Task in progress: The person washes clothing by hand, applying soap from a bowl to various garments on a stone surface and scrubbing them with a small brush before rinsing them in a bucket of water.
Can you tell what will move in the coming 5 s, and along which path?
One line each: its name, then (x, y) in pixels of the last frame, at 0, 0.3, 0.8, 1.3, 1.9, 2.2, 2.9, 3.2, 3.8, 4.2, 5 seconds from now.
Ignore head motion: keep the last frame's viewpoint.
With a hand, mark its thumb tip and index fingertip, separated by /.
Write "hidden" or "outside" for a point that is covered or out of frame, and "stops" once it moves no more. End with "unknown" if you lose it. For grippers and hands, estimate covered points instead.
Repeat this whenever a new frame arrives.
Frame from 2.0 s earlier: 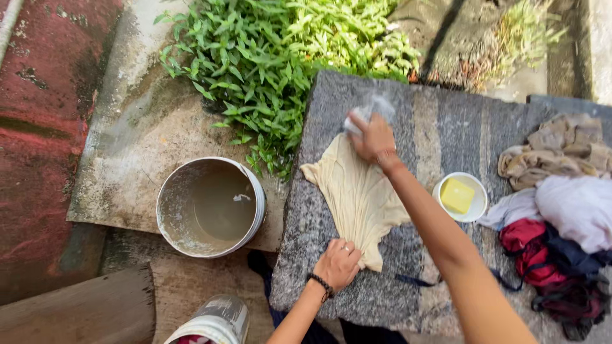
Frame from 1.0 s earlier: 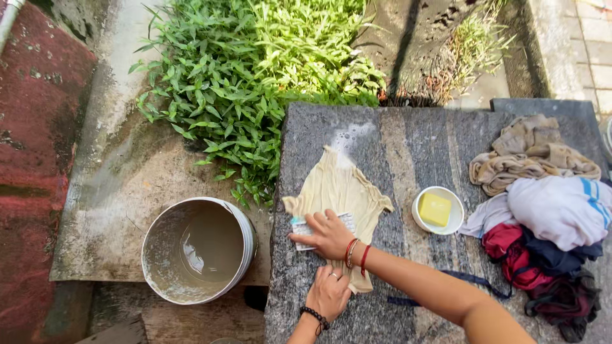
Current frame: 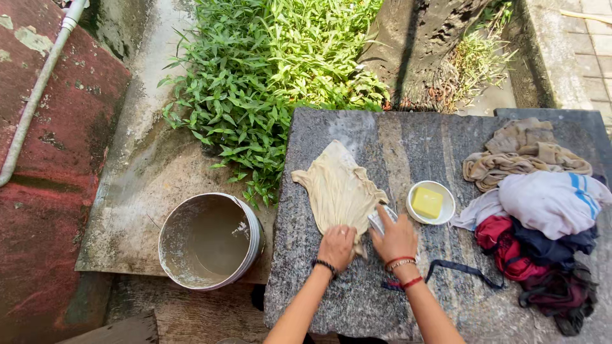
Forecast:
cream garment: (337, 191) (341, 189) (350, 165) (320, 196) (320, 181) (322, 182) (316, 184) (316, 189) (319, 206) (314, 203) (316, 191)
white scrub brush: (384, 222) (406, 255) (411, 251) (411, 251) (411, 251) (389, 239) (348, 195) (338, 133) (292, 156) (325, 166) (381, 242)
left hand: (355, 247)/(353, 232) (346, 208)/(345, 204) (317, 146)/(292, 125) (286, 222)/(281, 209) (288, 212)/(286, 199) (338, 228)/(335, 203) (336, 239)/(335, 234) (333, 242)/(332, 239) (336, 250)/(336, 246) (336, 254)/(335, 249) (320, 185)/(315, 172)
right hand: (371, 231)/(378, 204) (375, 266)/(389, 227) (388, 177)/(395, 163) (365, 222)/(364, 220) (360, 219)/(359, 217) (375, 241)/(386, 216) (342, 217)/(340, 194) (329, 166)/(328, 149) (289, 176)/(283, 164) (317, 183)/(317, 167) (353, 225)/(360, 202)

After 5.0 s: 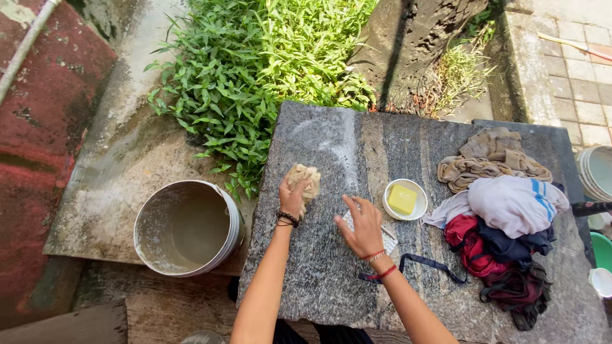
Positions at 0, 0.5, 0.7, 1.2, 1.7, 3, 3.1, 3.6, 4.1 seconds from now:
cream garment: (303, 183) (310, 193) (292, 193) (205, 214) (217, 216) (137, 226) (135, 230) (107, 220) (130, 205)
left hand: (307, 178)/(303, 165) (314, 178)/(317, 179) (293, 182)/(294, 187) (207, 218)/(205, 221) (220, 238)/(216, 238) (184, 215)/(173, 194) (193, 224)/(180, 196) (154, 200)/(160, 199) (166, 187)/(168, 185)
right hand: (337, 220)/(346, 197) (304, 210)/(301, 193) (298, 207)/(307, 203) (234, 223)/(232, 206) (246, 237)/(242, 224) (213, 198)/(205, 202) (209, 199)/(188, 207) (151, 236)/(140, 216) (171, 203)/(178, 198)

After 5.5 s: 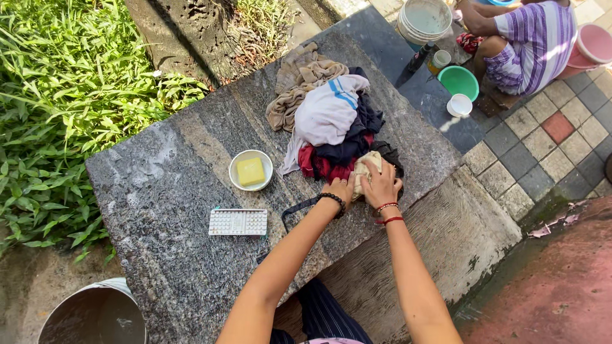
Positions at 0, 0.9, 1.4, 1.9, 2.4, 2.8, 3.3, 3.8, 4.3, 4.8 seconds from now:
cream garment: (365, 172) (335, 210) stops
white scrub brush: (238, 222) (238, 222) (238, 222) (238, 222) (247, 221) (268, 212) (253, 220) (211, 257) stops
white cloth with blue stripes: (325, 113) (323, 111) (149, 137) (188, 231) (211, 215) (235, 200) (199, 229) (194, 230) (156, 167) (199, 203)
small white bowl: (251, 171) (251, 171) (251, 171) (251, 171) (251, 171) (260, 183) (233, 203) stops
left hand: (352, 204)/(352, 182) (216, 261)/(220, 253) (212, 272)/(157, 240) (183, 226)/(195, 229) (221, 237)/(201, 230) (245, 221)/(234, 215) (149, 249)/(145, 247) (141, 252)/(141, 241) (174, 250)/(174, 240) (204, 289)/(196, 274)
right hand: (363, 182)/(366, 166) (326, 106)/(332, 102) (162, 77)/(184, 100) (198, 239)/(194, 221) (249, 224)/(236, 199) (275, 211)/(265, 183) (281, 214)/(275, 186) (224, 208)/(222, 203) (150, 111)/(149, 110) (211, 121)/(209, 123)

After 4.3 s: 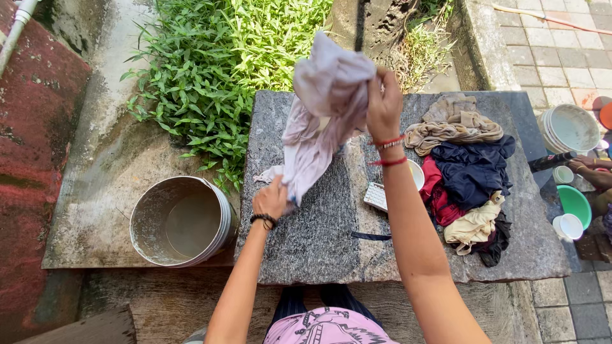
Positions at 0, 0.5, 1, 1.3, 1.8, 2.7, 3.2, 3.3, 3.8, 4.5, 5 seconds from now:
white cloth with blue stripes: (320, 119) (323, 164) (327, 162) (319, 175) (326, 145) (306, 119) (317, 147) (313, 148) (318, 169) (311, 162) (354, 59)
left hand: (281, 187)/(281, 180) (281, 231)/(279, 216) (316, 170)/(315, 160) (323, 171)/(312, 152) (260, 138)/(253, 131) (259, 130)/(248, 117) (257, 158)/(250, 131) (258, 158)/(251, 132) (230, 162)/(220, 144) (247, 153)/(246, 153) (223, 60)/(240, 41)
right hand: (374, 80)/(371, 79) (389, 111)/(383, 111) (353, 111)/(372, 95) (335, 169)/(328, 172) (406, 118)/(390, 108) (355, 109)/(372, 78) (388, 156)/(369, 153) (369, 161)/(357, 157) (418, 162)/(412, 149) (365, 170)/(366, 170) (489, 52)/(498, 27)

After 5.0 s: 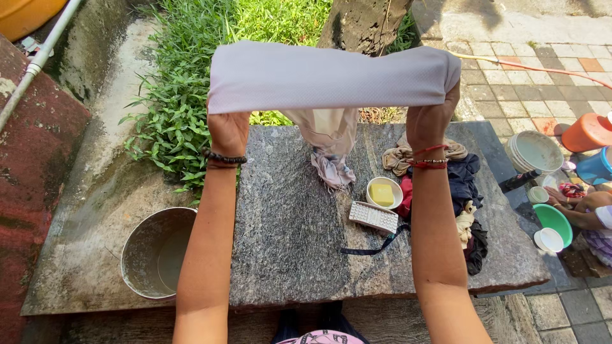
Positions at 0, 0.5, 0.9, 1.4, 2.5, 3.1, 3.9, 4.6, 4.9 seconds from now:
white cloth with blue stripes: (330, 84) (308, 197) (312, 189) (311, 200) (304, 197) (306, 203) (312, 205) stops
yellow soap bar: (382, 194) (382, 194) (382, 194) (382, 194) (376, 184) (380, 181) (289, 171) (295, 186) (301, 199)
left hand: (221, 89)/(236, 74) (263, 244)/(260, 239) (278, 208)/(260, 197) (264, 222)/(260, 215) (298, 229)/(294, 222) (286, 234)/(280, 219) (282, 223)/(277, 225) (282, 221)/(278, 223) (269, 224)/(266, 223)
right hand: (435, 74)/(439, 56) (335, 253)/(324, 238) (318, 199)/(327, 195) (327, 236)/(329, 240) (367, 186)/(377, 183) (372, 185)/(382, 176) (284, 186)/(286, 175) (288, 194)/(293, 187) (289, 203)/(299, 189)

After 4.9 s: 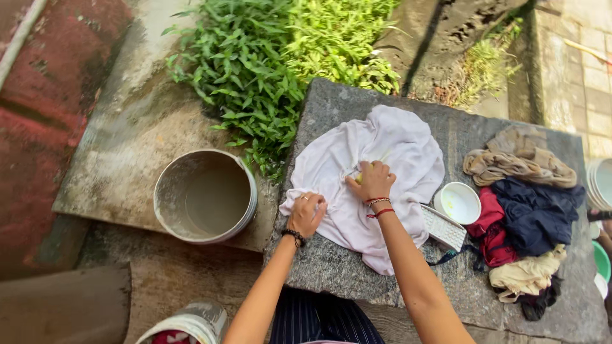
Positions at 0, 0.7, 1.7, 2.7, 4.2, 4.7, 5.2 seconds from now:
white cloth with blue stripes: (368, 182) (396, 183) (396, 183) (355, 174) (361, 184) (361, 178) (359, 172)
yellow soap bar: (361, 178) (396, 172) hidden (363, 167) (351, 175) (365, 179) (418, 152)
left hand: (326, 202)/(322, 198) (197, 192)/(206, 192) (220, 169)/(230, 168) (335, 207)/(330, 194) (324, 207)/(319, 206) (302, 188)/(299, 193) (374, 209)/(375, 182)
right hand: (348, 179)/(362, 166) (237, 169)/(236, 171) (243, 164)/(237, 162) (351, 172)/(360, 157) (339, 185)/(345, 174) (353, 189)/(360, 176) (422, 150)/(427, 140)

